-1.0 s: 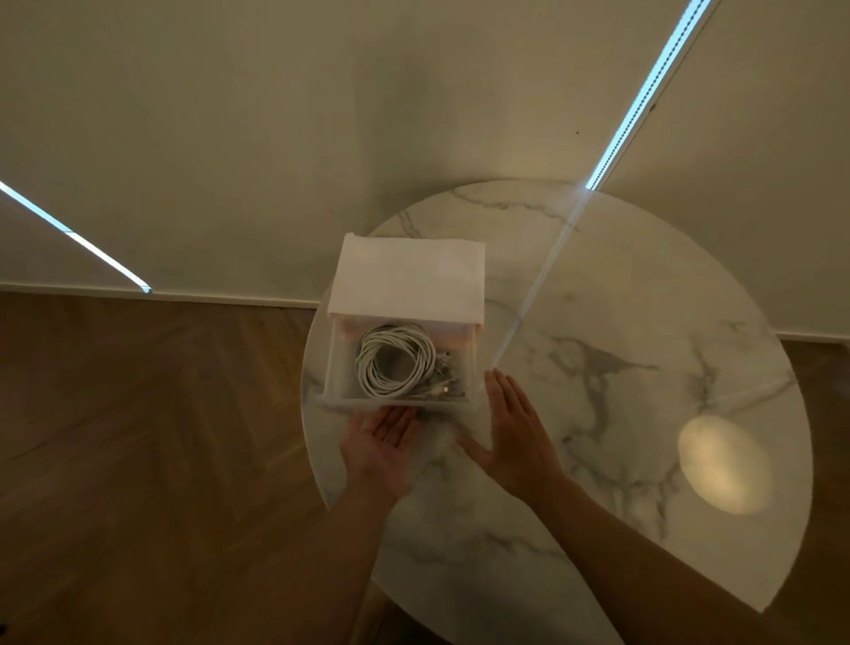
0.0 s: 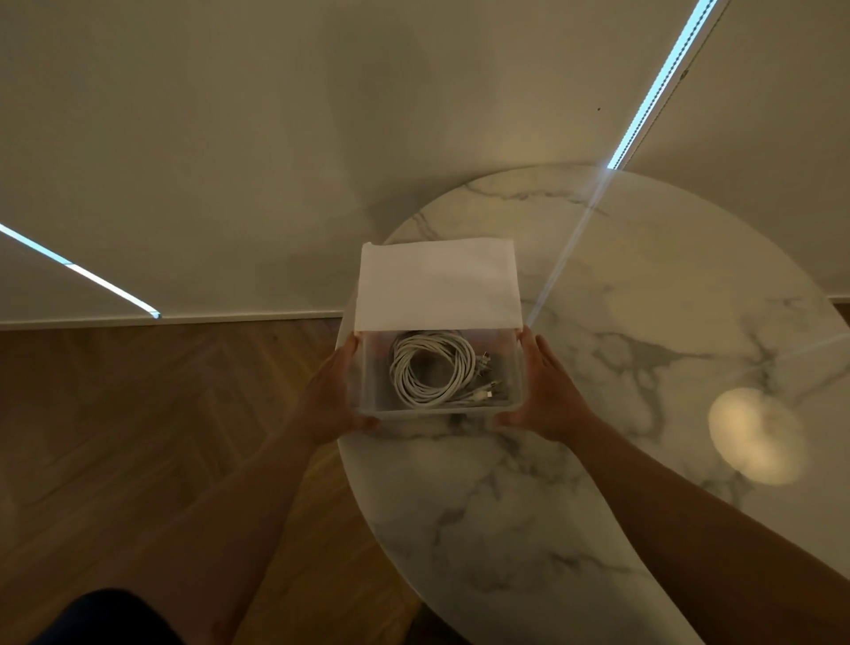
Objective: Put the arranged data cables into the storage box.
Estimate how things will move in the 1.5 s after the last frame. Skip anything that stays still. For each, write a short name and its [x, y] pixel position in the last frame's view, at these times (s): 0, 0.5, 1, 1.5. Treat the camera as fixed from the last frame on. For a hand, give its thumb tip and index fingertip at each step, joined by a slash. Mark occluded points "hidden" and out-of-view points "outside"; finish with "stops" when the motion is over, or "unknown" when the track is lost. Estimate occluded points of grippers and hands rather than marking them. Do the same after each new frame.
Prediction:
translucent plastic drawer with coiled white cables: [440, 372] [438, 356] [438, 346] [437, 344]
left hand: [388, 425]/[355, 332] [389, 385]/[363, 331] [381, 359]/[369, 343] [381, 352]/[365, 343]
right hand: [487, 422]/[520, 323] [489, 378]/[511, 323] [489, 351]/[514, 342] [491, 344]/[516, 340]

